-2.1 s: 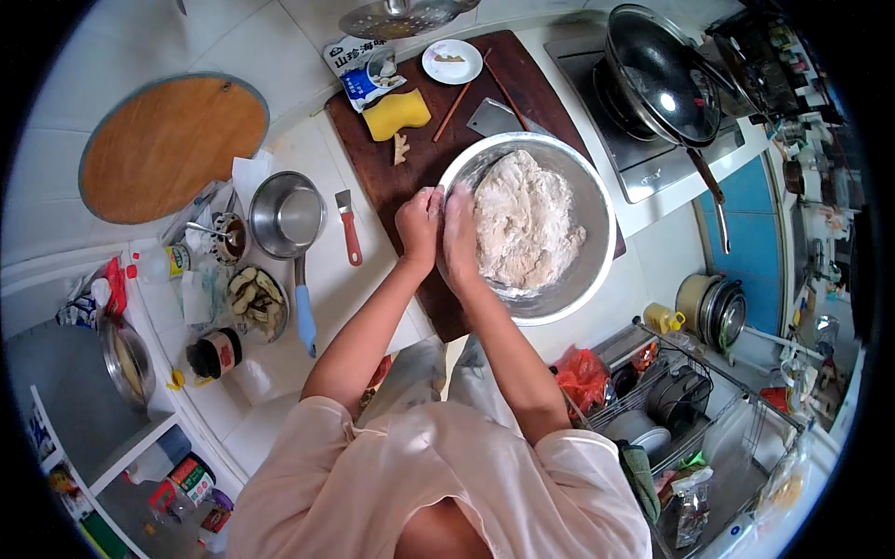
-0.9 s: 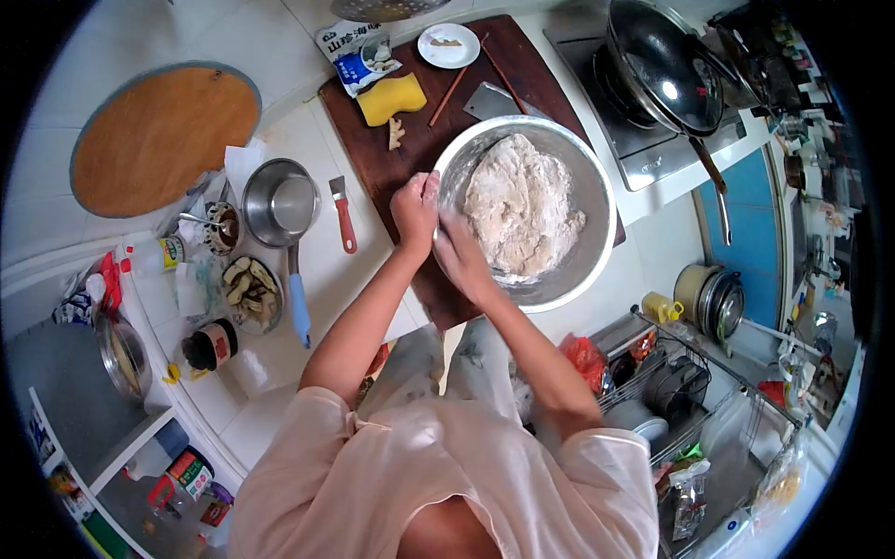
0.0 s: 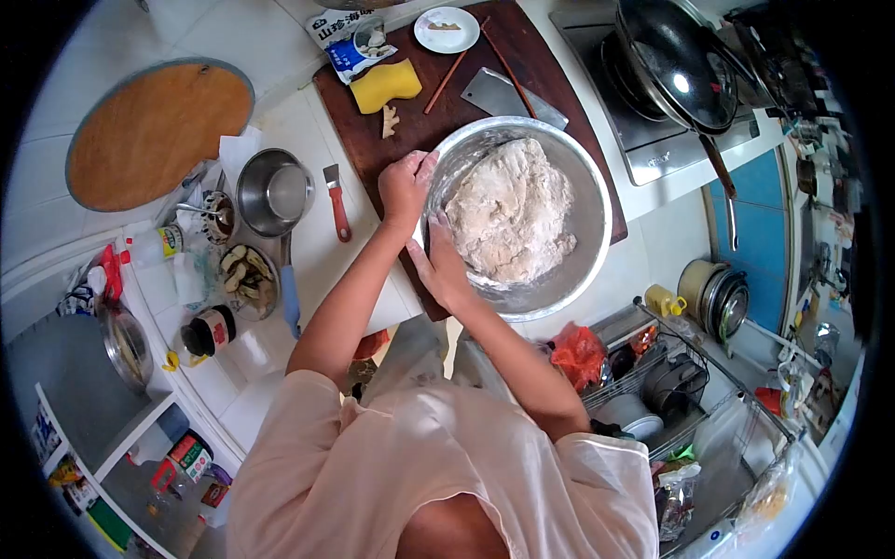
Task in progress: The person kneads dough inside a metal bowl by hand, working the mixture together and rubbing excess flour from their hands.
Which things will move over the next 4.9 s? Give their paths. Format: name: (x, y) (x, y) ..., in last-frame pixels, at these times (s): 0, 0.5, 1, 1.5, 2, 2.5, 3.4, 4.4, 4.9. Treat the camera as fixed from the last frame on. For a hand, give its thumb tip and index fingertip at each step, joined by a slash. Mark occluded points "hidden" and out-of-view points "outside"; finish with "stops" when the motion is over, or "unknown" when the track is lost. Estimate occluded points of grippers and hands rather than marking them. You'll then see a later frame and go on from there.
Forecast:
large metal mixing bowl: (515, 218) (511, 219) (509, 221) (502, 231) (487, 218) (487, 213) (487, 214) (486, 217) (487, 226)
lump of floury dough: (510, 211) (510, 211) (510, 211) (494, 224) stops
left hand: (436, 155)/(429, 161) (435, 156)/(428, 162) (437, 154)/(428, 163) (447, 154)/(434, 156) (412, 178)/(402, 169) (412, 175)/(395, 165) (412, 175)/(397, 166) (413, 174)/(397, 164) (418, 179)/(403, 171)
right hand: (412, 244)/(434, 219) (431, 264)/(433, 239) (451, 282)/(445, 256) (454, 285)/(457, 247) (527, 268)/(516, 253) (452, 308)/(456, 286) (466, 306)/(463, 281) (468, 312)/(463, 300) (441, 310)/(434, 286)

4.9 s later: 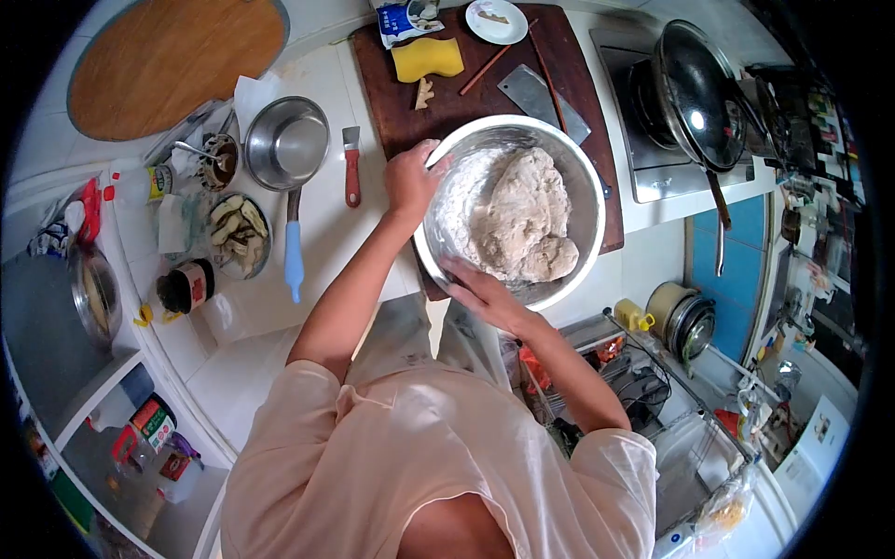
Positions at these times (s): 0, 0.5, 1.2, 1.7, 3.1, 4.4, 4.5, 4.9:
lump of floury dough: (526, 215) (526, 215) (524, 215) (532, 219) (520, 238) (522, 213) (525, 210) (523, 231)
left hand: (450, 156)/(434, 146) (451, 157)/(435, 146) (526, 209)/(504, 156) (524, 200)/(515, 154) (499, 254)/(514, 212) (513, 196)/(523, 172) (514, 185)/(523, 166) (514, 219)/(525, 177)
right hand: (458, 288)/(449, 265) (454, 263)/(450, 241) (550, 246)/(561, 228) (586, 223)/(578, 208) (540, 213)/(533, 205) (538, 183)/(534, 173) (540, 173)/(535, 167) (539, 190)/(540, 189)

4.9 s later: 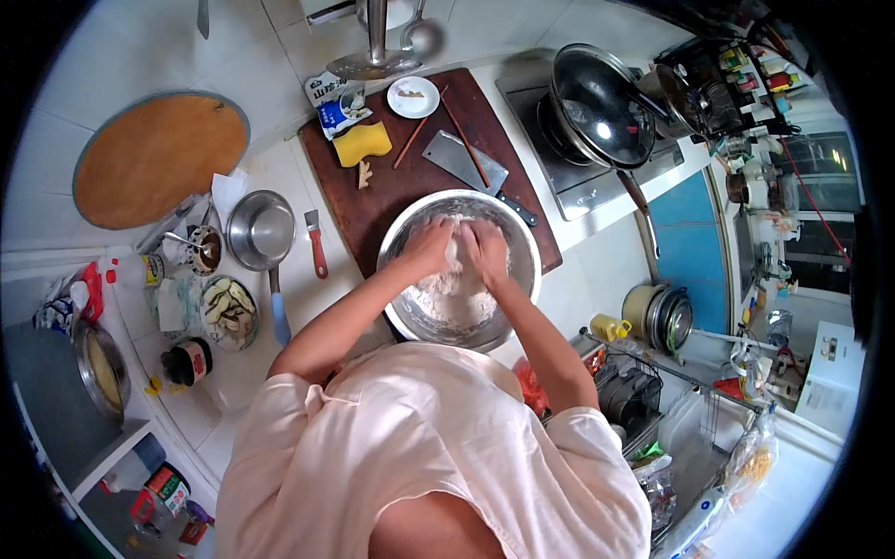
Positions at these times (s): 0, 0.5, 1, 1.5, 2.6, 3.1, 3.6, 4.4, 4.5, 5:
lump of floury dough: (456, 268) (454, 263) (462, 264) (459, 276) (458, 250) (461, 261) (459, 253) (455, 265) (453, 263) (457, 256)
left hand: (452, 262)/(453, 225) (443, 272)/(450, 248) (453, 260)/(450, 232) (442, 276)/(431, 254) (454, 238)/(459, 221) (464, 290)/(466, 240) (456, 233)/(457, 223) (451, 264)/(452, 250) (450, 253)/(451, 240) (458, 257)/(451, 224)
right hand: (463, 232)/(466, 231) (472, 247)/(465, 244) (482, 218)/(474, 224) (495, 257)/(495, 244) (474, 221)/(477, 213) (485, 232)/(480, 241) (473, 220)/(471, 218) (464, 254)/(463, 244) (465, 238)/(465, 233) (472, 214)/(472, 222)

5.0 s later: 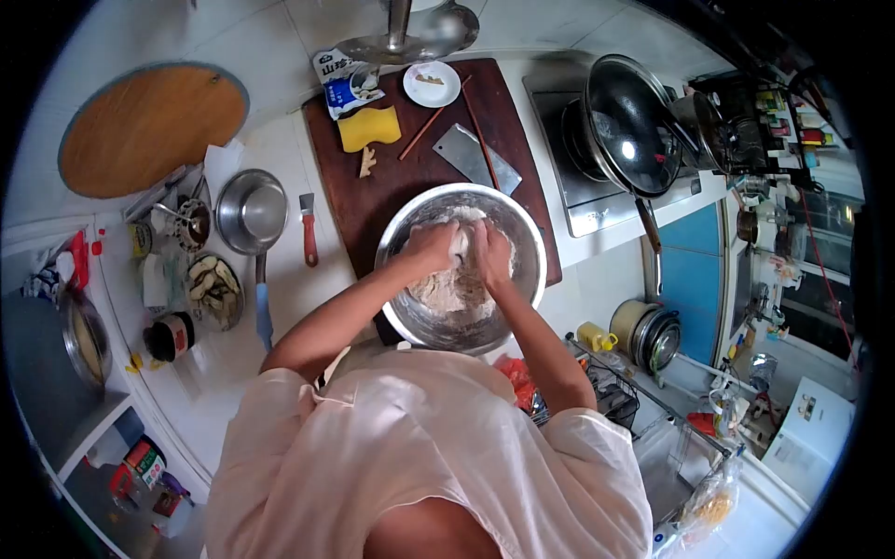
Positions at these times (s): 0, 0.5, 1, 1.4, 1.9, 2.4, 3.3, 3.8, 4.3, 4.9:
lump of floury dough: (454, 266) (452, 274) (457, 263) (464, 271) (466, 249) (459, 287) (458, 276) (458, 260) (457, 256) (469, 274)
left hand: (456, 265)/(453, 229) (444, 272)/(447, 255) (449, 244)/(450, 235) (458, 293)/(467, 246) (456, 233)/(459, 219) (444, 298)/(455, 263) (449, 292)/(448, 247) (449, 252)/(446, 239) (449, 248)/(444, 230) (457, 281)/(434, 252)
right hand: (477, 225)/(476, 232) (462, 262)/(462, 253) (480, 220)/(475, 228) (476, 249)/(482, 245) (474, 220)/(474, 217) (467, 271)/(471, 264) (473, 250)/(471, 252) (456, 239)/(458, 234) (455, 216)/(458, 222) (505, 234)/(499, 226)

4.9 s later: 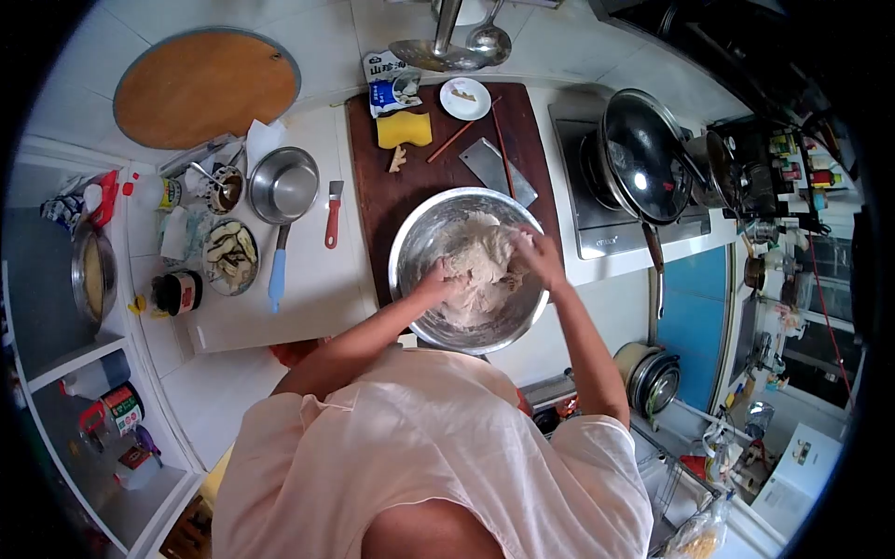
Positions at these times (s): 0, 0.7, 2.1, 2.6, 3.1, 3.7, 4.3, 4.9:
lump of floury dough: (478, 273) (463, 259) (467, 271) (461, 264) (465, 264) (466, 264) (468, 284) (470, 267)
left hand: (466, 279)/(448, 252) (451, 250)/(461, 227) (468, 268)/(468, 234) (463, 254)/(461, 241) (463, 261)/(461, 238) (460, 256)/(458, 246) (463, 302)/(466, 266) (450, 255)/(447, 243)
right hand: (517, 235)/(512, 230) (478, 238)/(477, 226) (483, 227)/(484, 235) (469, 241)/(471, 237) (475, 225)/(477, 233) (470, 237)/(471, 236) (479, 260)/(483, 265) (467, 223)/(468, 227)

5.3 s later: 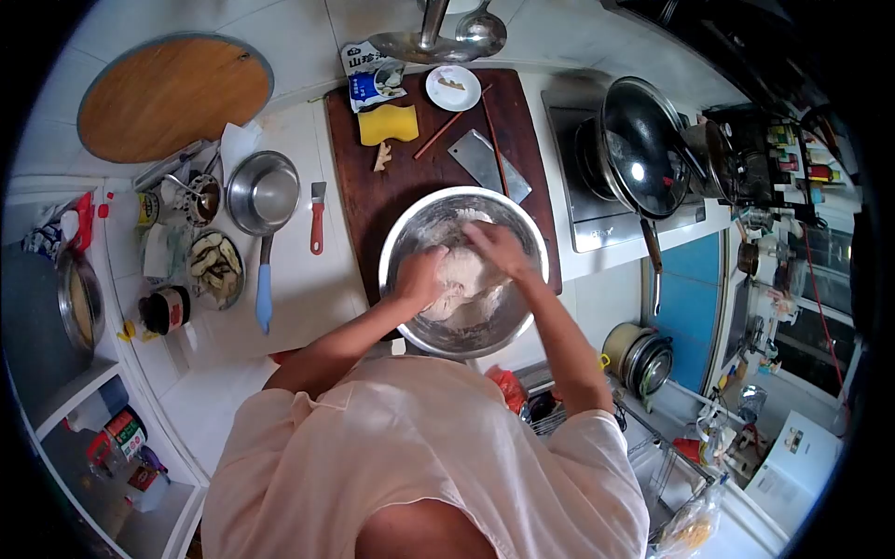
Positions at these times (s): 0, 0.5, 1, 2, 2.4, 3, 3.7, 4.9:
lump of floury dough: (461, 279) (464, 285) (461, 266) (460, 265) (461, 271) (453, 270) (458, 296) (482, 283)
left hand: (454, 286)/(444, 249) (444, 311)/(439, 256) (454, 264)/(466, 232) (458, 262)/(468, 232) (468, 264)/(467, 231) (445, 258)/(444, 244) (452, 316)/(457, 281) (457, 293)/(440, 252)
right hand: (468, 229)/(471, 234) (491, 249)/(476, 256) (481, 245)/(479, 231) (483, 237)/(479, 233) (492, 226)/(485, 234) (463, 242)/(463, 239) (471, 280)/(474, 280) (508, 228)/(479, 248)

